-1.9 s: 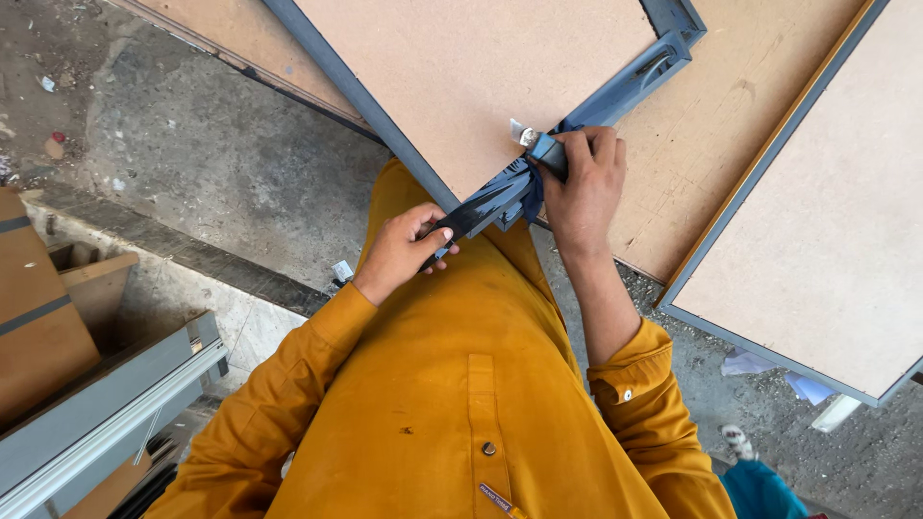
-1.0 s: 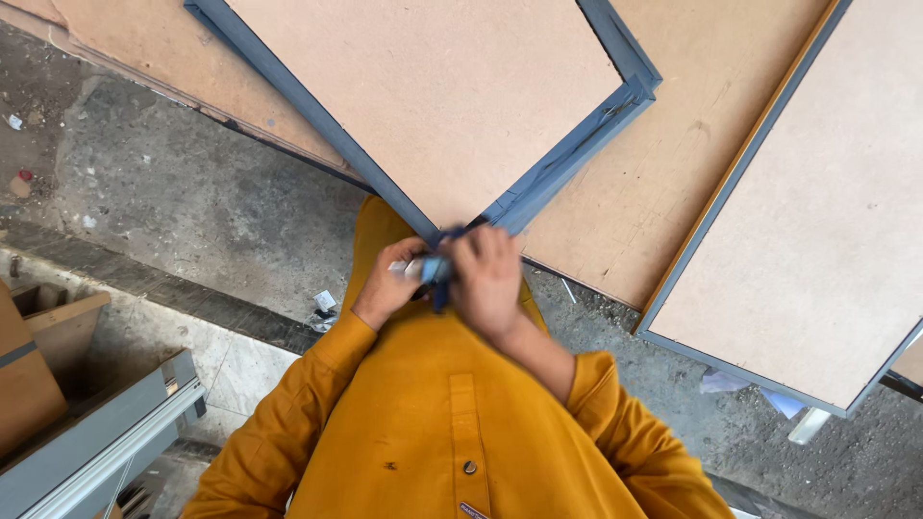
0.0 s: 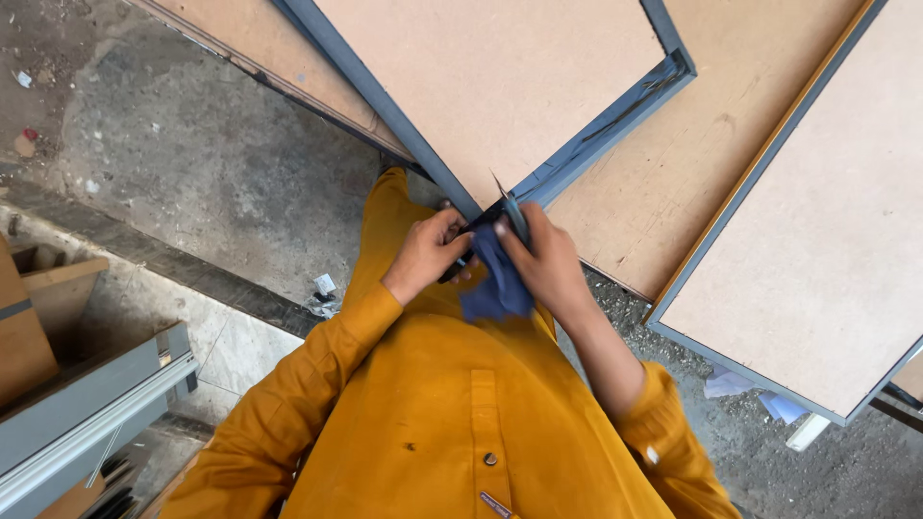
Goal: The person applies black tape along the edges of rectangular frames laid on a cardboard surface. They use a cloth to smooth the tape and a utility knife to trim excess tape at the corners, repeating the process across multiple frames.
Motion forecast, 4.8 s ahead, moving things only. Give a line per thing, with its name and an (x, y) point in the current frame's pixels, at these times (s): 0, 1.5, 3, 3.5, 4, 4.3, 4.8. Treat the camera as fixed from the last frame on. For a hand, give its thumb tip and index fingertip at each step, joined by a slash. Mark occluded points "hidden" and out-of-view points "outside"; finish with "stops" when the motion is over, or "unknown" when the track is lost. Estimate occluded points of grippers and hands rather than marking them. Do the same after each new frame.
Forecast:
black tape roll: (456, 259) (151, 27) (188, 55) (177, 44) (186, 51) (182, 52) (188, 45)
blue utility knife: (513, 215) outside outside outside outside outside outside
dark blue cloth: (496, 283) outside outside outside outside outside (260, 52)
left hand: (472, 235)/(470, 231) outside/(177, 5) outside/(215, 18) outside/(200, 16) outside/(205, 24) outside/(197, 25) outside/(195, 26)
right hand: (507, 233)/(523, 224) outside outside outside outside outside outside/(289, 14)

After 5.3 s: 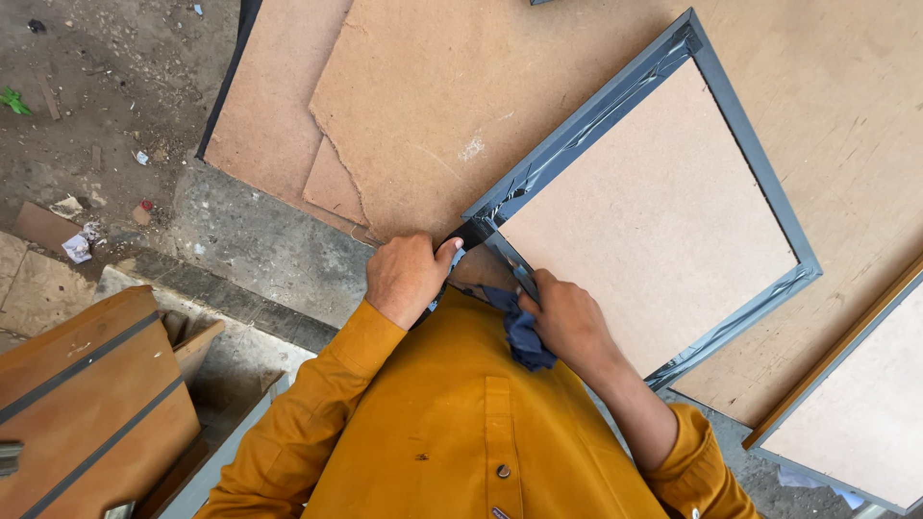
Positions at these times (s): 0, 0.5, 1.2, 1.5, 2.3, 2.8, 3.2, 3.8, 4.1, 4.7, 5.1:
black tape roll: (438, 281) (426, 253) (493, 181) (494, 323) (659, 484) (588, 475) (549, 402) (469, 343) (451, 329) stops
blue utility knife: (522, 275) (558, 284) (755, 371) (819, 248) (714, 425) (638, 398) (645, 373) (768, 295) (794, 251) (794, 251) (811, 267)
dark blue cloth: (524, 332) (547, 339) (684, 360) (750, 274) (651, 484) (596, 454) (591, 442) (702, 315) (729, 290) (726, 290) (739, 303)
gray rectangular frame with board backing: (649, 209) (649, 209) (685, 283) (651, 247) (712, 298) stops
left hand: (456, 244)/(425, 263) (426, 232)/(441, 224) (507, 194)/(509, 173) (502, 311)/(497, 291) (681, 484)/(685, 464) (614, 474)/(622, 456) (570, 401)/(578, 392) (497, 371)/(508, 306) (470, 346)/(470, 294) (460, 345)/(469, 304) (463, 336)/(469, 306)
right hand: (516, 286)/(532, 283) (546, 295)/(556, 299) (738, 357)/(719, 369) (795, 253)/(796, 255) (691, 451)/(667, 400) (617, 409)/(604, 372) (601, 389)/(599, 379) (726, 285)/(728, 288) (761, 248)/(765, 256) (758, 243)/(765, 249) (776, 256)/(780, 263)

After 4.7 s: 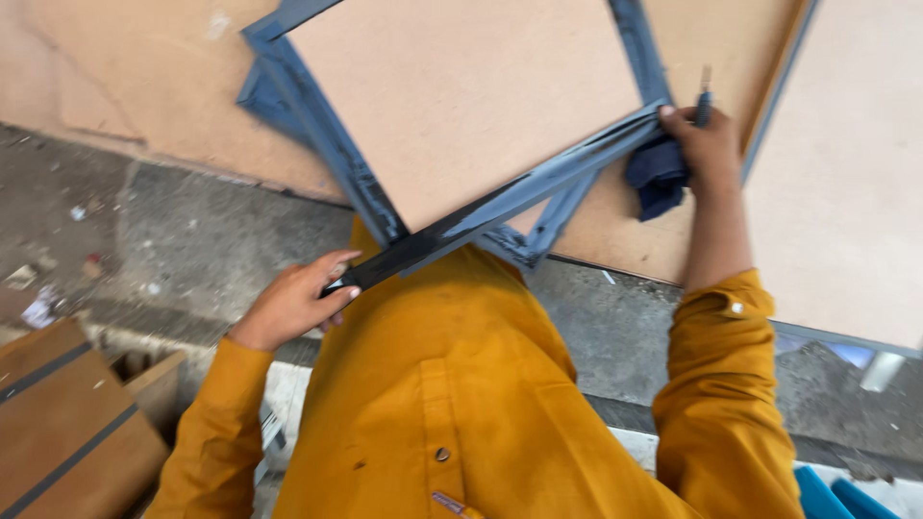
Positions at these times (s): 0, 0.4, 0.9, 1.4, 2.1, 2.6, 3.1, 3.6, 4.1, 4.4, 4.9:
black tape roll: (337, 284) (345, 284) (360, 264) (390, 271) (390, 271) (391, 271) (396, 274) (354, 288) (421, 283) (449, 305) (346, 208)
blue utility knife: (704, 105) (725, 113) (669, 206) (471, 215) (415, 279) (445, 287) (470, 311) (513, 245) (678, 98) (719, 93) (438, 128)
dark blue cloth: (656, 176) (672, 183) (652, 176) (488, 179) (414, 254) (416, 335) (440, 343) (459, 284) (606, 143) (641, 151) (420, 219)
gray rectangular frame with board backing: (464, 89) (464, 89) (464, 89) (464, 89) (464, 89) (464, 89) (464, 89) (464, 89) (502, 75) stops
left hand: (353, 294)/(357, 252) (363, 289)/(368, 260) (385, 267)/(377, 264) (413, 264)/(396, 272) (409, 268)/(406, 245) (418, 265)/(404, 265) (418, 260)/(406, 267) (363, 265)/(367, 269) (428, 275)/(429, 254) (457, 291)/(470, 273) (352, 218)/(340, 165)
right hand: (664, 112)/(678, 118) (684, 116)/(695, 123) (661, 209)/(680, 190) (514, 208)/(503, 182) (435, 286)/(440, 269) (442, 302)/(463, 298) (465, 318)/(485, 313) (500, 251)/(509, 228) (648, 120)/(662, 106) (664, 111)/(685, 91) (416, 129)/(428, 129)

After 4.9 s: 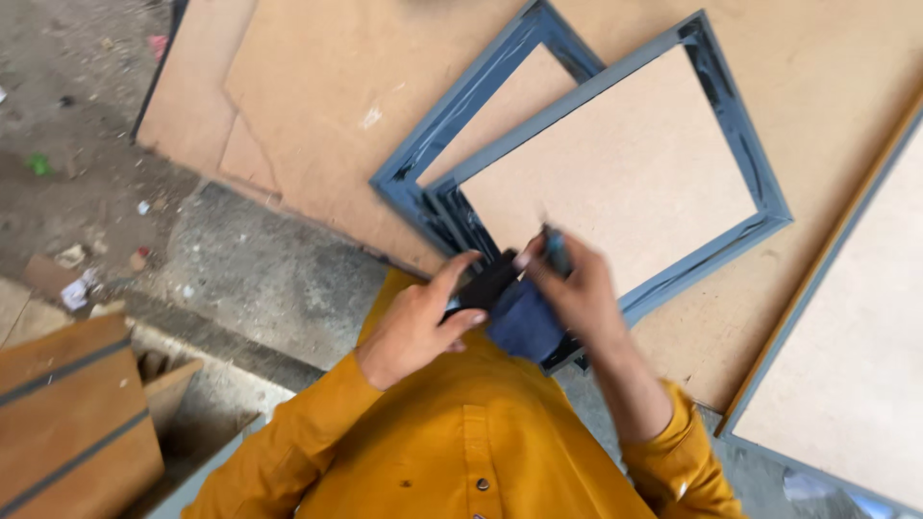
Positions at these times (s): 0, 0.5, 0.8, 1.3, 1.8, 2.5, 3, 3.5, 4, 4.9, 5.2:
black tape roll: (464, 303) (380, 269) (378, 261) (384, 258) (392, 260) (398, 256) (401, 252) stops
blue utility knife: (554, 249) (729, 58) (726, 57) (736, 61) (738, 65) (738, 62) (639, 137) (463, 219) (650, 73) (456, 245) (475, 270)
dark blue cloth: (524, 321) (672, 131) (669, 128) (685, 134) (686, 139) (682, 131) (664, 116) (483, 202) (655, 84) (438, 266) (456, 296)
left hand: (470, 314)/(463, 263) (398, 268)/(393, 267) (405, 254)/(390, 254) (407, 240)/(388, 252) (412, 243)/(391, 257) (422, 248)/(391, 261) (417, 246)/(389, 260) (418, 250)/(389, 264) (417, 250)/(388, 262) (412, 241)/(387, 260) (411, 242)/(387, 259)
right hand: (536, 248)/(544, 247) (696, 75)/(709, 84) (698, 71)/(712, 79) (703, 71)/(723, 87) (707, 80)/(724, 92) (710, 74)/(727, 80) (656, 139)/(671, 123) (498, 228)/(499, 197) (636, 103)/(658, 83) (455, 261)/(470, 254) (471, 287)/(486, 280)

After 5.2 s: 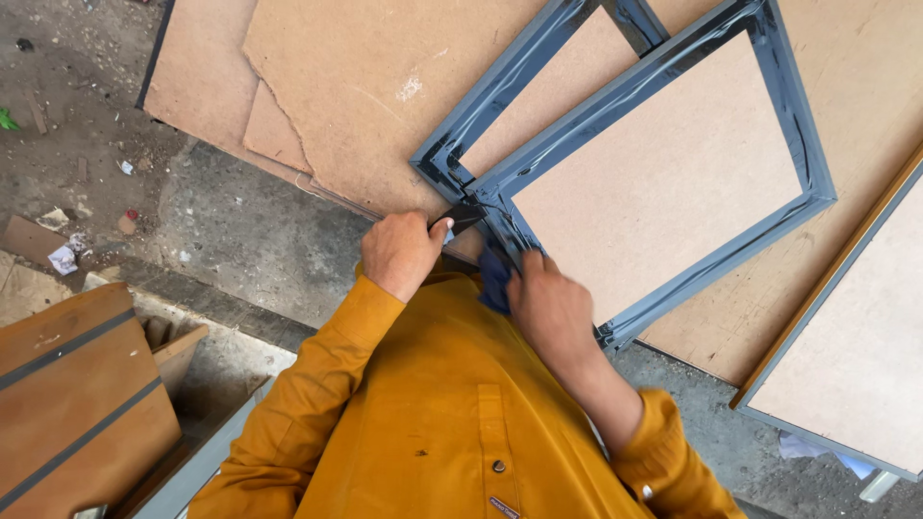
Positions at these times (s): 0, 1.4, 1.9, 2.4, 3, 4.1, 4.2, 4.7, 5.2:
black tape roll: (440, 231) (395, 20) outside outside outside (591, 260) (603, 267) (484, 241) (466, 234)
blue utility knife: (516, 254) (721, 244) outside outside (716, 179) (721, 280) (706, 269) (786, 228) (772, 214)
dark blue cloth: (496, 280) (653, 239) (814, 91) outside (647, 217) (653, 333) (644, 327) (709, 255) (706, 245)
gray rectangular frame with board backing: (653, 173) (586, 160) (467, 108) stops
gray rectangular frame with board backing: outside outside outside outside (591, 31) (738, 141) stops
left hand: (448, 222)/(421, 239) (444, 27)/outside outside outside outside (615, 247)/(622, 237) (626, 254)/(630, 252) (515, 253)/(508, 222) (492, 239)/(473, 224)
right hand: (512, 271)/(527, 263) (694, 240)/(686, 234) (850, 101)/outside outside (673, 193)/(681, 196) (684, 291)/(681, 246) (668, 288)/(672, 236) (737, 223)/(739, 228) (744, 209)/(754, 219)

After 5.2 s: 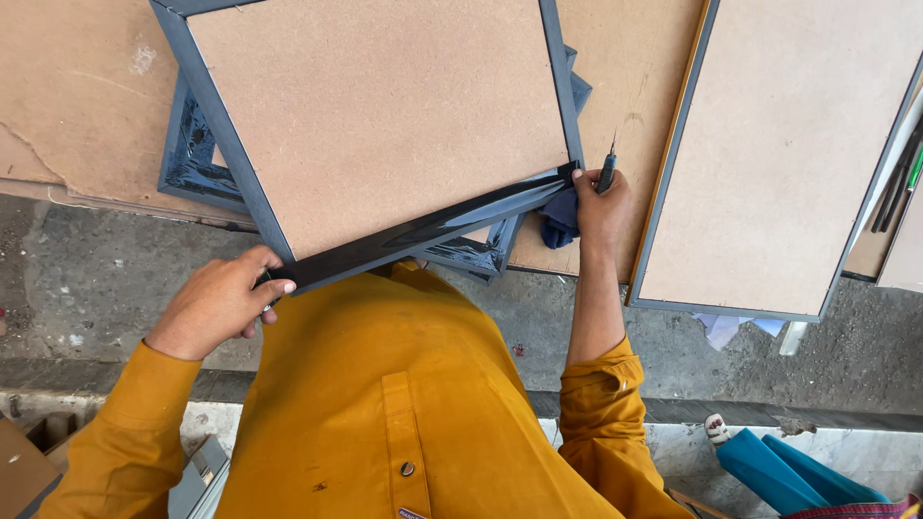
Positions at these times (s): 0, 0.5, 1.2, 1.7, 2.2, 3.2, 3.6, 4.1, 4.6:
black tape roll: (267, 288) (274, 288) (263, 295) (291, 285) (283, 288) (295, 281) (300, 289) (221, 286) (235, 288)
blue utility knife: (607, 170) (642, 173) (654, 191) (394, 270) (542, 184) (338, 303) (390, 252) (442, 243) (474, 249)
dark blue cloth: (560, 218) (593, 222) (589, 209) (406, 232) (538, 163) (307, 347) (356, 286) (388, 257) (420, 264)
gray rectangular frame with board backing: (382, 115) (382, 115) (382, 115) (382, 115) (382, 115) (382, 115) (382, 115) (382, 115) (406, 182)
left hand: (296, 285)/(278, 273) (288, 287)/(270, 271) (285, 283)/(294, 260) (312, 275)/(323, 249) (306, 272)/(316, 254) (299, 276)/(307, 266) (314, 285)/(311, 276) (214, 250)/(222, 245) (231, 255)/(239, 247)
right hand: (580, 173)/(595, 180) (601, 174)/(605, 177) (611, 176)/(626, 181) (439, 254)/(423, 228) (533, 198)/(544, 181) (343, 334)/(365, 333) (374, 266)/(395, 260) (410, 233)/(416, 219) (442, 249)/(455, 232)

